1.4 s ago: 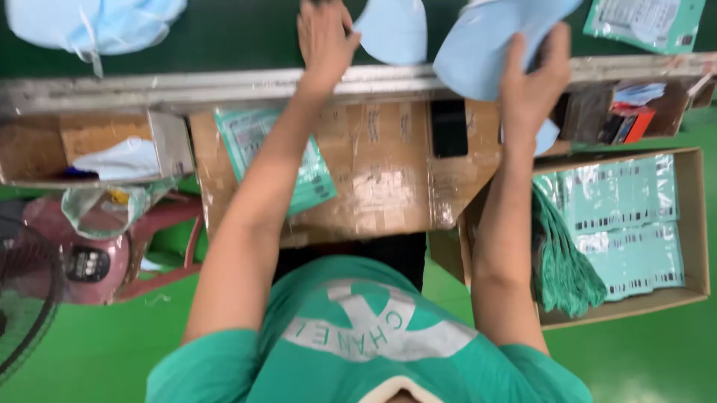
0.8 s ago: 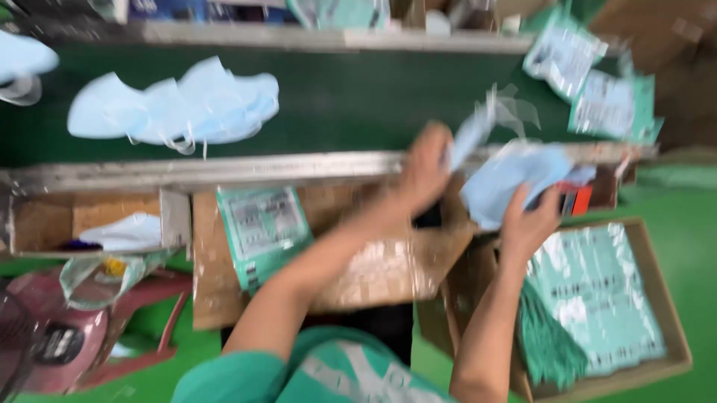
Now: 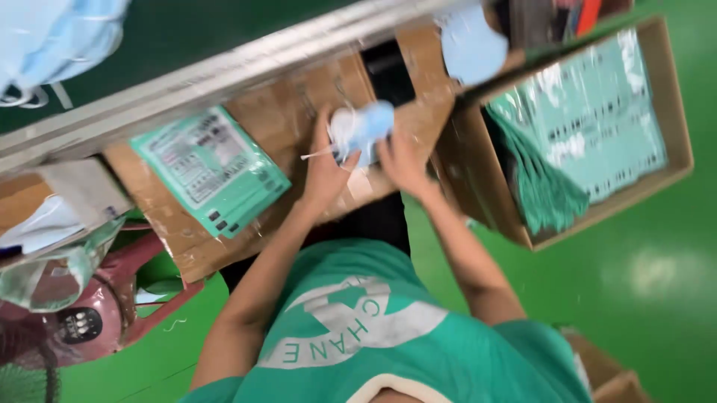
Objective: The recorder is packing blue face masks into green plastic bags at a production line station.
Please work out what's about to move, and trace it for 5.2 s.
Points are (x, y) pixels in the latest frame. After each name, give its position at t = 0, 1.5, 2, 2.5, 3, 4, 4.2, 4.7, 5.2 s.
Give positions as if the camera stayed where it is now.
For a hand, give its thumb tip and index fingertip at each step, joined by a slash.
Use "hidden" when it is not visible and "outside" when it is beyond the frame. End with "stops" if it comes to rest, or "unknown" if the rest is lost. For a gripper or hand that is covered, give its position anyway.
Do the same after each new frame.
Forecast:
stack of blue face masks: (361, 131) (430, 53) (430, 53) (430, 53) (430, 53) (430, 53) (430, 53) hidden hidden
stack of blue face masks: (73, 28) (20, 16) (102, 46) (227, 109) (284, 121) (268, 130) (264, 131) (284, 129) (293, 119)
small stack of blue face masks: hidden hidden hidden hidden (306, 104) (326, 116) (342, 108) (460, 49) (455, 39)
left hand: (358, 155)/(333, 106) (33, 32)/(5, 14) (111, 40)/(118, 38) (263, 142)/(254, 113) (274, 145)/(286, 133) (282, 158)/(278, 146) (276, 159)/(274, 149) (287, 158)/(284, 148) (297, 153)/(292, 142)
right hand: (383, 138)/(389, 115) (90, 2)/outside (73, 35)/outside (255, 150)/(235, 109) (341, 114)/(324, 114) (344, 127)/(338, 121) (370, 111)/(367, 98) (481, 40)/(481, 29) (439, 59)/(445, 24)

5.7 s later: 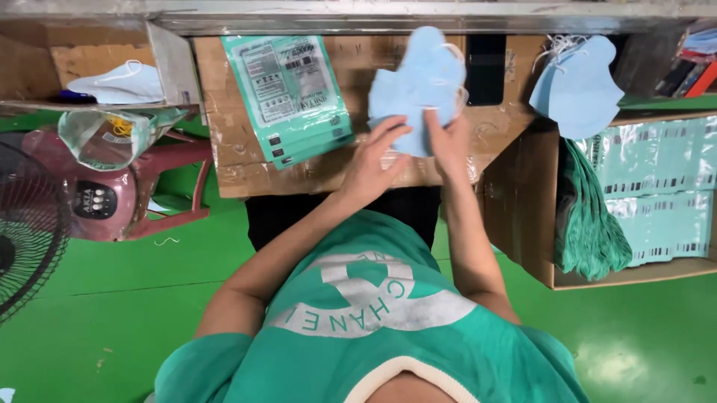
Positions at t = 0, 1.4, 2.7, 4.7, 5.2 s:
stack of blue face masks: (418, 92) (407, 81) (430, 95) (298, 211) (111, 201)
left hand: (406, 162)/(403, 126) (374, 112)/(351, 81) (417, 170)/(419, 112) (273, 211)/(266, 175) unknown
right hand: (423, 115)/(424, 101) (414, 113)/(440, 80) (401, 137)/(433, 99) unknown

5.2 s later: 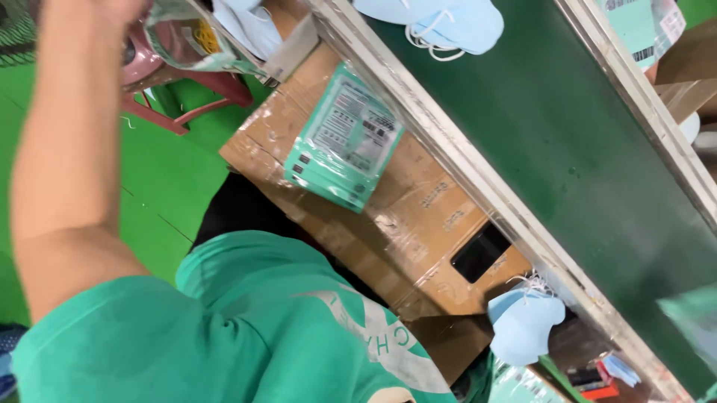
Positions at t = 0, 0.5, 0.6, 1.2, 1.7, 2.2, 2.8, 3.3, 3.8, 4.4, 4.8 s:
stack of blue face masks: (383, 130) (312, 3) outside outside (296, 15) stops
green plastic mask bag: hidden (436, 202) (436, 202) (436, 202) (435, 222) (447, 246) (428, 241) (429, 229) (435, 233) (458, 281) (481, 298)
bundle of blue face masks: hidden hidden (444, 201) (444, 201) (434, 222) (443, 237) hidden hidden (412, 224) (430, 270) (439, 282)

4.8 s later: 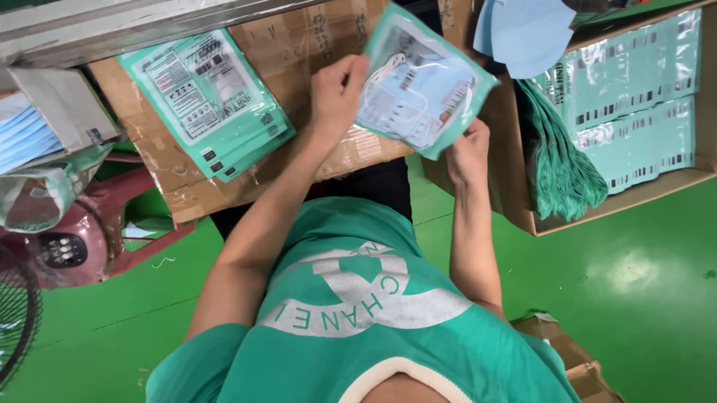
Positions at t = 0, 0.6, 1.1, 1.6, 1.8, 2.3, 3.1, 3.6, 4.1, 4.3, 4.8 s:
green plastic mask bag: (423, 82) (349, 70) (316, 63) stops
bundle of blue face masks: (420, 92) (465, 84) (417, 115) (387, 81) (381, 73) (372, 67) (361, 68) (371, 69) (377, 64) (379, 61) (369, 63)
left hand: (361, 62)/(365, 67) (315, 61)/(296, 50) (384, 131)/(384, 95) (372, 108)/(354, 97) (370, 103)/(352, 100) (369, 102)/(350, 95) (364, 107)/(348, 89) (368, 112)/(356, 84) (357, 92)/(371, 75) (379, 114)/(367, 74) (371, 109)/(353, 73)
right hand: (447, 116)/(443, 110) (490, 118)/(477, 112) (418, 126)/(394, 116) (415, 123)/(428, 111) (408, 131)/(423, 112) (399, 140)/(424, 110) (402, 114)/(407, 110) (392, 115)/(394, 115) (373, 141)/(376, 146) (394, 133)/(402, 132) (395, 132)/(388, 116)

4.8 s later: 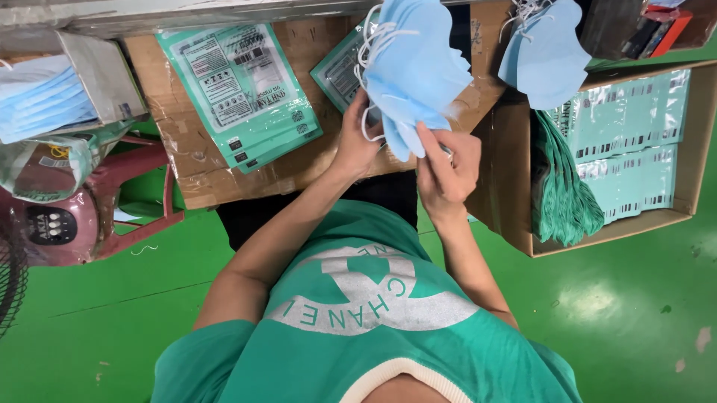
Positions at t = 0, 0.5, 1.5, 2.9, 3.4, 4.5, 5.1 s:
green plastic mask bag: (339, 71) (339, 71) (339, 71) (339, 71) (356, 59) (398, 73) (393, 80)
bundle of blue face masks: (414, 73) (415, 84) (412, 98) (429, 120) (447, 100) (416, 120) (422, 103)
left hand: (397, 118)/(385, 81) (398, 119)/(389, 83) (395, 127)/(389, 87) (417, 147)/(407, 77) (384, 112)/(388, 89) (414, 128)/(415, 122) (395, 122)/(389, 115)
right hand: (424, 142)/(423, 126) (427, 134)/(442, 121) (415, 135)/(457, 92) (411, 141)/(460, 96) (468, 105)/(467, 91) (426, 109)/(438, 103) (433, 108)/(454, 95)

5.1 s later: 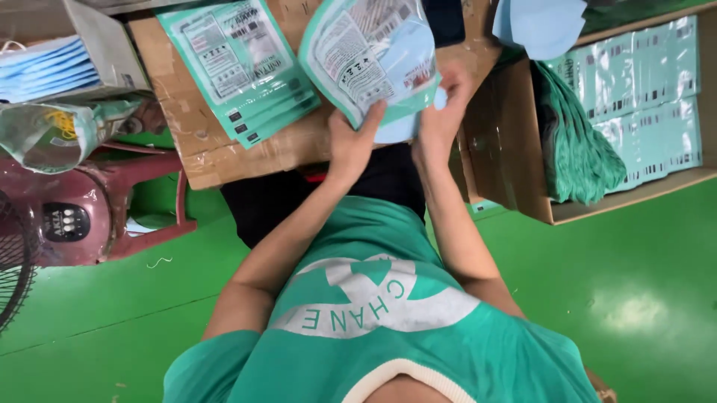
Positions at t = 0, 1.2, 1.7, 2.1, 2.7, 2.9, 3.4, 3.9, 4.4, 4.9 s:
green plastic mask bag: (370, 58) (366, 130) (344, 137) (395, 162) (370, 114) (438, 111) hidden hidden hidden hidden
bundle of blue face masks: (406, 81) (384, 144) (364, 150) (365, 140) (367, 123) (438, 118) hidden hidden hidden hidden
stack of blue face masks: hidden outside outside outside outside outside outside outside (344, 139) (320, 134)
left hand: (379, 103)/(374, 97) (343, 89)/(346, 89) (332, 110)/(330, 114) (380, 147)/(384, 142) (337, 66)/(345, 61) (422, 45)/(431, 32) outside (419, 56)/outside (345, 135)/(328, 89) (330, 139)/(306, 88)
right hand: (418, 85)/(440, 69) (447, 116)/(451, 104) (401, 155)/(405, 138) (418, 172)/(421, 159) (461, 149)/(461, 138) (497, 112)/(496, 65) outside (514, 8)/outside (351, 143)/(376, 79) (320, 156)/(361, 80)

